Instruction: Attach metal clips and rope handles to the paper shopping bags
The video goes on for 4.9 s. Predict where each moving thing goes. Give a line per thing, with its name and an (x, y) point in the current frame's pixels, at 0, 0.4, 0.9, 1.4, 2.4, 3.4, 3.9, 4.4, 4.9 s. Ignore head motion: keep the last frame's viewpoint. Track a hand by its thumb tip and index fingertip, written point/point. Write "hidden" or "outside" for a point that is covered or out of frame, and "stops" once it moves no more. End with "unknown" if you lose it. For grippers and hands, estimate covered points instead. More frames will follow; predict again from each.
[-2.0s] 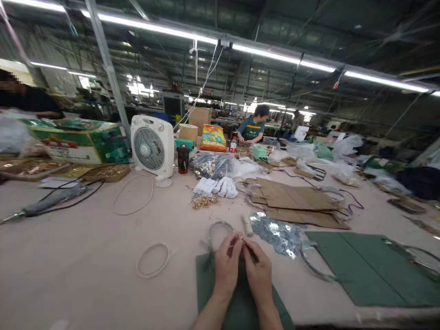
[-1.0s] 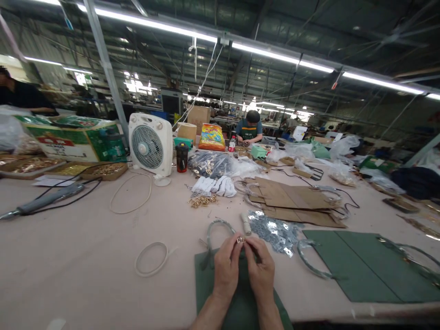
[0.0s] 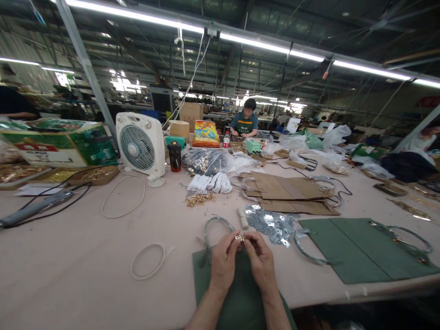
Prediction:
green bag with handles and beige lining: (241, 291) (241, 291) (241, 291) (241, 291) (234, 298) (236, 295) stops
gold metal clasp: (240, 237) (242, 238) (246, 243) (249, 250) (240, 246) (235, 248) (233, 247) (231, 249) (231, 250)
left hand: (239, 239)/(241, 233) (241, 242)/(244, 235) (245, 245)/(250, 238) (246, 249)/(253, 239) (221, 256)/(225, 253) (216, 252)/(223, 253) stops
right hand: (246, 242)/(243, 238) (247, 241)/(242, 238) (252, 240)/(246, 241) (253, 238)/(244, 239) (243, 246)/(240, 242) (239, 251)/(234, 243) (239, 251)/(232, 245) (237, 256)/(230, 249) (237, 254)/(229, 248)

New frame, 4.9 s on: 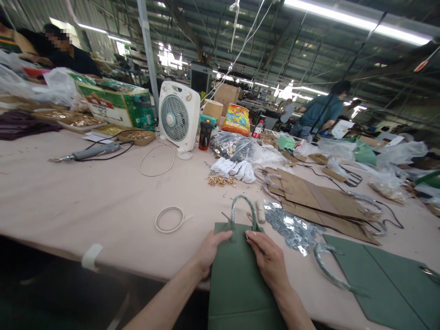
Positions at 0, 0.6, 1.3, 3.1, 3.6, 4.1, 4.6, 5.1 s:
green bag with handles and beige lining: (244, 277) (244, 278) (242, 277) (235, 239) (242, 283) (253, 294) (254, 287) (253, 289)
small gold metal clip: hidden hidden hidden hidden (249, 214) (243, 239) (244, 238) (241, 239)
right hand: (252, 241)/(245, 234) (252, 243)/(242, 233) (258, 260)/(244, 239) (234, 186)/(232, 184) (245, 213)/(245, 211) (245, 244)/(245, 242) (243, 246)/(243, 240) (238, 245)/(239, 238)

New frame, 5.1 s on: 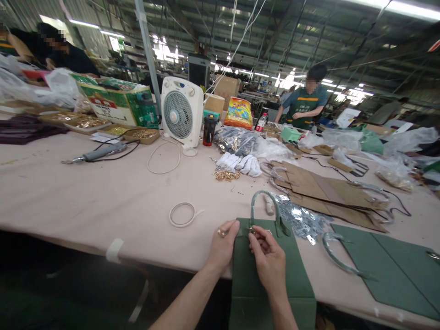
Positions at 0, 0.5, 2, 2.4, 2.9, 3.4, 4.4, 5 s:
green bag with handles and beige lining: (267, 276) (266, 275) (256, 235) (256, 235) (271, 286) (264, 280) (266, 279) (264, 276)
small gold metal clip: (252, 230) (249, 230) (242, 234) (242, 234) hidden hidden hidden hidden
small gold metal clip: hidden hidden hidden (268, 182) (299, 253) (288, 241) (287, 233) (283, 230)
left hand: (239, 223)/(244, 227) (239, 223)/(243, 234) (232, 222)/(234, 218) (232, 217)/(228, 210) (274, 219)/(281, 221) (286, 232)/(289, 230) (284, 249)/(271, 225) (283, 248)/(273, 225)
right hand: (251, 236)/(252, 229) (249, 237)/(248, 229) (229, 183)/(227, 183) (266, 186)/(267, 183) (293, 248)/(290, 249) (291, 247)/(286, 240) (290, 236)/(287, 231) (285, 235)/(282, 231)

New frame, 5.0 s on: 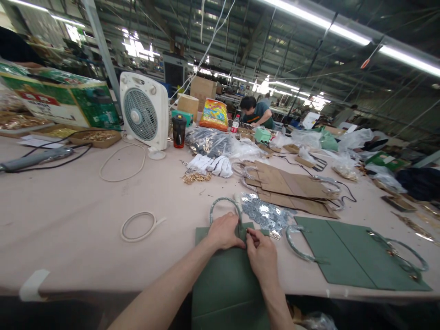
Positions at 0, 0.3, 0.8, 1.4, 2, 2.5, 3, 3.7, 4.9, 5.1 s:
green bag with handles and beige lining: (230, 281) (232, 275) (250, 298) (253, 302) (235, 290) (233, 283) (233, 267) (239, 259) (234, 273) (237, 285)
silver metal backing plate: hidden hidden hidden hidden hidden hidden hidden hidden (293, 209) (282, 213)
left hand: (247, 248)/(238, 226) (251, 232)/(242, 226) (266, 223)/(256, 248) (205, 225)/(228, 231) (220, 263)/(222, 240) (226, 254)/(228, 234) (224, 249)/(224, 235) (223, 247)/(226, 230) (245, 241)/(244, 229) (248, 246)/(243, 235)
right hand: (249, 235)/(247, 231) (266, 241)/(263, 231) (295, 275)/(269, 278) (274, 251)/(265, 227) (246, 244)/(248, 225) (249, 247)/(251, 231) (275, 227)/(272, 217) (283, 213)/(279, 209) (293, 207)/(290, 209) (284, 214)/(280, 212)

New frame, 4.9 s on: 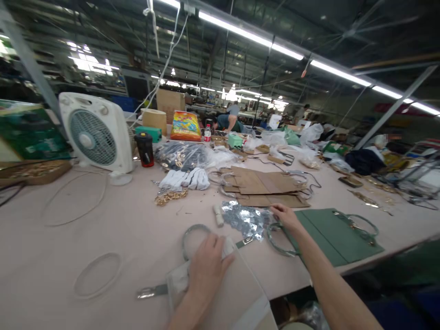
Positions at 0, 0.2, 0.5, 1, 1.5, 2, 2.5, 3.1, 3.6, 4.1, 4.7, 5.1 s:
green bag with handles and beige lining: (223, 295) (227, 308) (229, 310) (226, 309) (226, 313) (225, 308) (231, 283) (228, 287) (226, 293) (221, 324) (218, 323) (213, 315)
silver metal backing plate: (271, 208) (261, 215) (233, 237) (230, 241) (229, 250) stops
silver metal backing plate: hidden hidden hidden hidden hidden hidden hidden hidden (260, 237) (265, 237) (205, 256) (200, 258)
left hand: (229, 256)/(226, 242) (232, 260)/(226, 249) (232, 256)/(228, 251) (230, 255)/(228, 252) (235, 261)/(226, 249) (234, 260)/(226, 249) (229, 256)/(228, 245) (230, 258)/(228, 246) (230, 259)/(228, 246) (204, 293)/(202, 268) (204, 282)/(201, 258) (201, 278)/(197, 254)
right hand: (270, 207)/(269, 209) (262, 218)/(258, 216) (235, 242)/(233, 237) (233, 242)/(230, 239) (231, 251)/(229, 247) (227, 249)/(226, 246) (274, 210)/(270, 212) (267, 222)/(263, 219) (261, 240)/(264, 235) (264, 238)/(269, 236) (209, 255)/(206, 258) (203, 255)/(202, 260)

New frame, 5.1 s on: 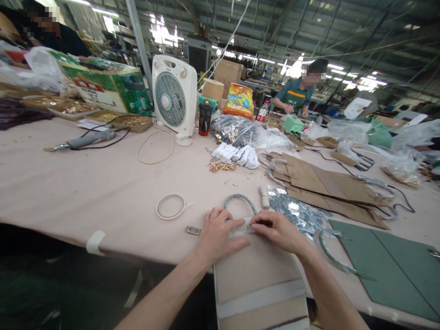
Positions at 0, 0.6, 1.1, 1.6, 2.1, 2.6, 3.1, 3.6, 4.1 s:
green bag with handles and beige lining: (256, 277) (259, 277) (257, 274) (256, 272) (257, 272) (257, 272) (258, 261) (263, 272) (260, 282)
silver metal backing plate: hidden hidden hidden hidden hidden hidden hidden (310, 233) (296, 228)
left hand: (247, 243)/(245, 221) (250, 245)/(248, 224) (243, 228)/(245, 221) (247, 223)/(246, 226) (245, 220)/(244, 229) (245, 220)/(245, 228) (248, 221)/(248, 223) (231, 217)/(232, 217) (228, 250)/(227, 238)
right hand: (253, 225)/(250, 228) (251, 229)/(247, 232) (252, 229)/(248, 233) (259, 234)/(248, 237) (253, 230)/(247, 234) (252, 231)/(249, 226) (322, 234)/(318, 234) (313, 238)/(311, 240) (297, 235)/(293, 228)

